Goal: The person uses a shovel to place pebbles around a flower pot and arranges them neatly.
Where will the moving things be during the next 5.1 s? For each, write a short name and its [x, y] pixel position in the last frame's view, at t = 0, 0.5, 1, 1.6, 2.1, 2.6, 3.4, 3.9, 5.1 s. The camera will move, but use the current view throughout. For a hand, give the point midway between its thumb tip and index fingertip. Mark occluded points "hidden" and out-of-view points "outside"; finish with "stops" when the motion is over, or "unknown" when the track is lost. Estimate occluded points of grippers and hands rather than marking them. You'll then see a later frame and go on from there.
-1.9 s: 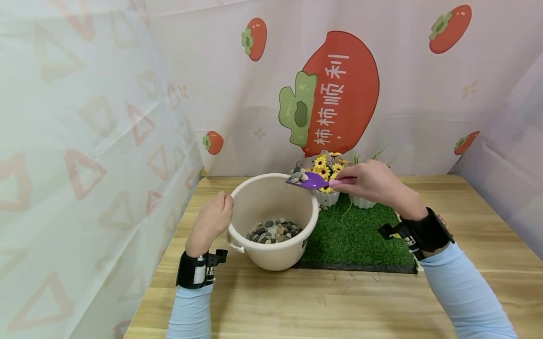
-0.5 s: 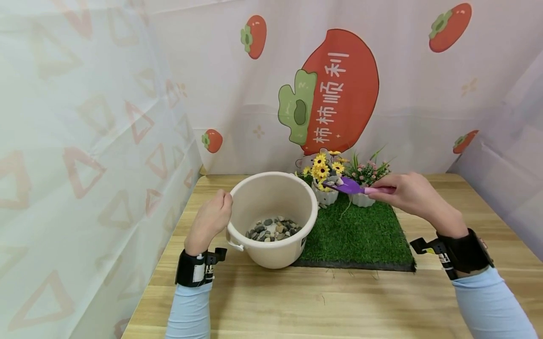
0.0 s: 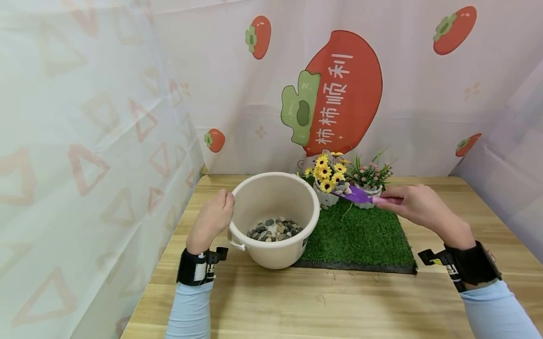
purple shovel with pink handle: [363, 198] [364, 207] [368, 211] [366, 213] [364, 211] [362, 209] [365, 202] [369, 199] [376, 185]
scoopful of pebbles: [344, 189] [345, 198] [350, 201] [348, 205] [346, 205] [345, 206] [337, 208] stops
right hand: [376, 207] [376, 217] [379, 219] [375, 221] [373, 219] [372, 215] [377, 208] [378, 205] [394, 194]

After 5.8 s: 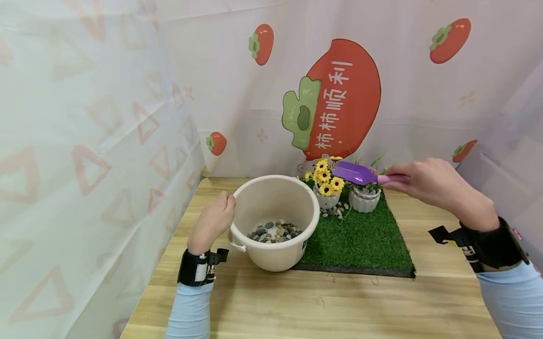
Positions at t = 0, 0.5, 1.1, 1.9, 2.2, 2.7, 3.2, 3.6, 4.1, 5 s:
purple shovel with pink handle: [363, 176] [351, 172] [333, 169] [323, 180] [318, 187] [306, 191] [297, 194] [290, 203] [287, 207] [280, 214]
right hand: [383, 186] [373, 182] [354, 175] [345, 186] [341, 188] [326, 189] [312, 190] [303, 195] [296, 196] [283, 207]

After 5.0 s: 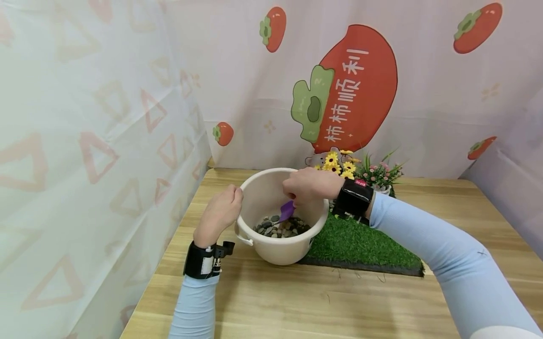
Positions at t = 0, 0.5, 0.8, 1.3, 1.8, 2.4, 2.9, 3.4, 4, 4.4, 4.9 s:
purple shovel with pink handle: [288, 210] [287, 212] [287, 212] [284, 212] [278, 213] [273, 226] [273, 227] [273, 225] [273, 211] [274, 205] [279, 200]
scoopful of pebbles: hidden hidden hidden hidden hidden hidden hidden [258, 229] [255, 218] [254, 210] [259, 202]
right hand: [292, 202] [291, 204] [290, 205] [287, 207] [287, 202] [281, 218] [280, 222] [279, 218] [281, 207] [284, 203] [290, 200]

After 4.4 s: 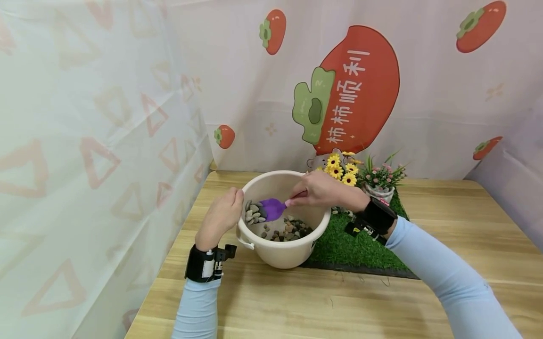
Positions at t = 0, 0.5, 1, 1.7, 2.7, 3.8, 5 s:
purple shovel with pink handle: [276, 208] [280, 203] [286, 199] [310, 188] [351, 182] [378, 193] [384, 204]
scoopful of pebbles: [255, 213] [260, 205] [266, 200] [289, 188] [330, 178] [356, 188] [363, 198]
right hand: [285, 206] [291, 203] [299, 199] [324, 190] [369, 184] [396, 199] [400, 209]

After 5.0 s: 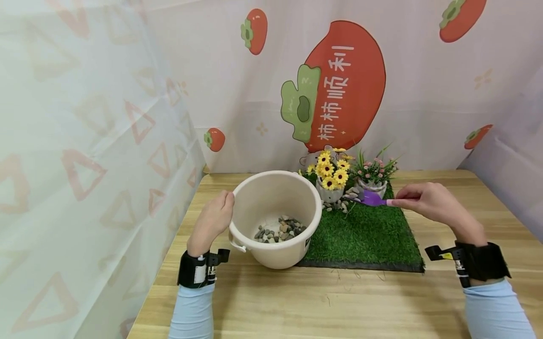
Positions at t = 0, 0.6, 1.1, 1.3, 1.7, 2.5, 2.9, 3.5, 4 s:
purple shovel with pink handle: [375, 200] [372, 206] [372, 206] [371, 206] [371, 207] [381, 208] [388, 208] [393, 209] [396, 207]
scoopful of pebbles: [354, 194] [351, 200] [351, 201] [351, 200] [347, 202] [351, 206] stops
right hand: [391, 204] [386, 209] [386, 210] [386, 210] [389, 209] [402, 212] [409, 211] [414, 208] [420, 206]

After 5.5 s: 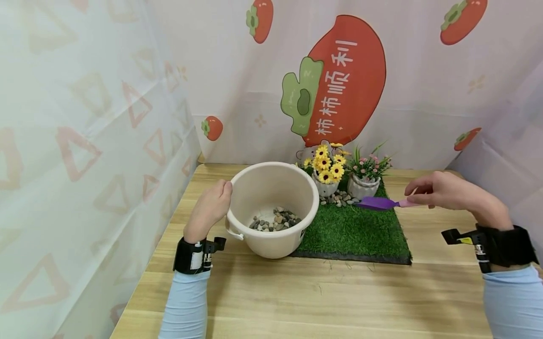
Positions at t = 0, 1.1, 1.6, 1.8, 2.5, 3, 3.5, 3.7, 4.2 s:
purple shovel with pink handle: [384, 203] [355, 173] [334, 174] [321, 174] [308, 178] [302, 187] [300, 198] [299, 201] [295, 211]
right hand: [404, 200] [378, 172] [352, 173] [338, 172] [322, 173] [315, 180] [310, 189] [309, 189] [299, 197]

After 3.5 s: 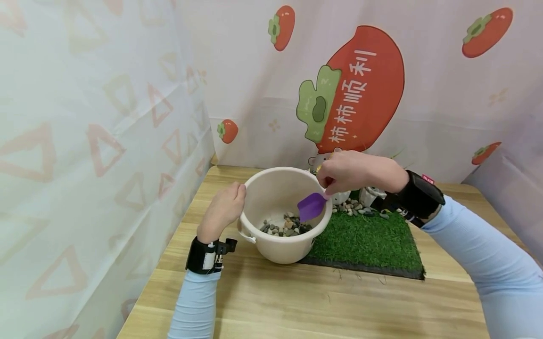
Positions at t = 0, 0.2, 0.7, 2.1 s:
purple shovel with pink handle: [315, 204] [314, 207] [309, 217] [297, 230]
right hand: [325, 196] [324, 196] [314, 203] [297, 229]

